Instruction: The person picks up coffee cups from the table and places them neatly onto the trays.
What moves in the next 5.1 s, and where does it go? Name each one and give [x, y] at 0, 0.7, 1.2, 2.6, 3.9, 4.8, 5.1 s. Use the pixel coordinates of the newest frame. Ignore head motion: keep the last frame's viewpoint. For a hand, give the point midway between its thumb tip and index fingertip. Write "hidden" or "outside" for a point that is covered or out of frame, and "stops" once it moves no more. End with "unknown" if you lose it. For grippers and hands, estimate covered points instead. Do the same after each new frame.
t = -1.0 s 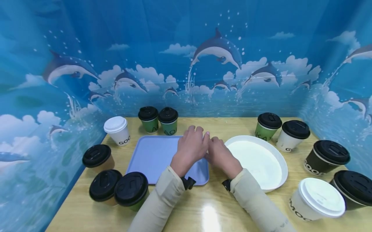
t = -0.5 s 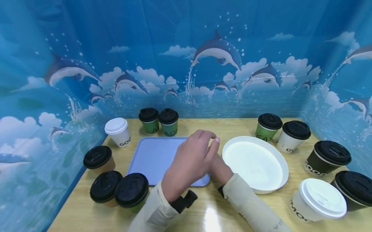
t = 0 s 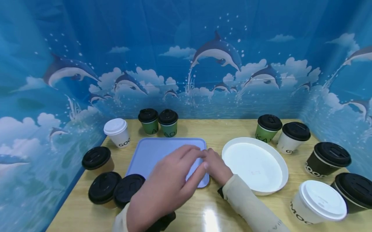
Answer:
green coffee cup with black lid: [129, 191] [129, 191] [129, 191] [144, 190] [160, 170] [163, 160] [166, 157]
left hand: [206, 161] [156, 172] [148, 180] [149, 188] [161, 165] [165, 153] [167, 151]

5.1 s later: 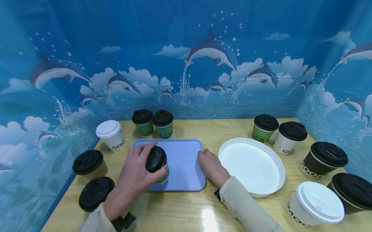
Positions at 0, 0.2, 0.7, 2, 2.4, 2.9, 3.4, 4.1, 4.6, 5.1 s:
green coffee cup with black lid: [156, 164] [158, 163] [159, 160] [160, 153] [157, 149] [153, 146] [150, 144] [144, 141] stops
left hand: [161, 154] [162, 152] [164, 149] [162, 141] [158, 141] [155, 139] [151, 139] [147, 137] stops

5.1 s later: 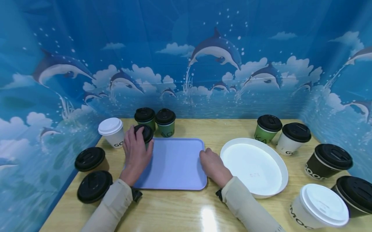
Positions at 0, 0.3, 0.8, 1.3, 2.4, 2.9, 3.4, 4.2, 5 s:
left hand: [147, 134] [146, 134] [147, 134] [150, 135] [115, 163] [109, 166] [108, 168] [110, 173] [110, 173]

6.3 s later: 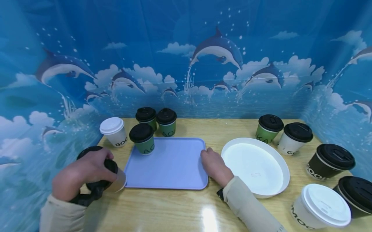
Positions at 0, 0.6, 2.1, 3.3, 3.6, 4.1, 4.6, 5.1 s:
brown coffee cup with black lid: [111, 176] [123, 168] [133, 166] stops
left hand: [113, 168] [128, 160] [140, 159] [140, 160] [142, 159] [144, 156] [126, 150] [99, 150]

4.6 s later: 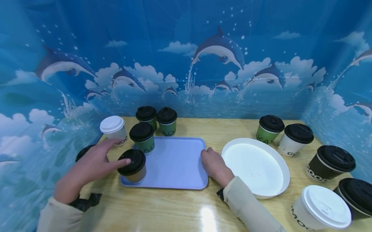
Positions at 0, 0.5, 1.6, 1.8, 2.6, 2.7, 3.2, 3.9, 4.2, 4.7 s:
brown coffee cup with black lid: [86, 155] [86, 155] [98, 160] [97, 160] [99, 159] [100, 159] [99, 161] [99, 163] [98, 162] [89, 155]
left hand: [126, 149] [99, 149] [102, 154] [102, 154] [104, 149] [104, 149] [104, 150] [103, 153] [101, 150] [86, 142]

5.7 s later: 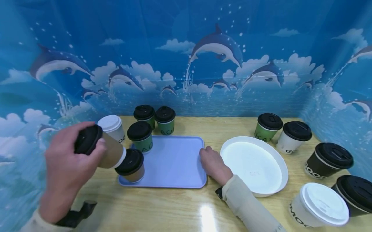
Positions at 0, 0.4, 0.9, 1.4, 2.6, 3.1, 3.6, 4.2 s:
brown coffee cup with black lid: [102, 147] [119, 144] [130, 139] [144, 135] [165, 125] [168, 135] [167, 135] [166, 139]
left hand: [97, 130] [117, 128] [130, 125] [147, 121] [172, 116] [175, 126] [173, 131] [172, 135]

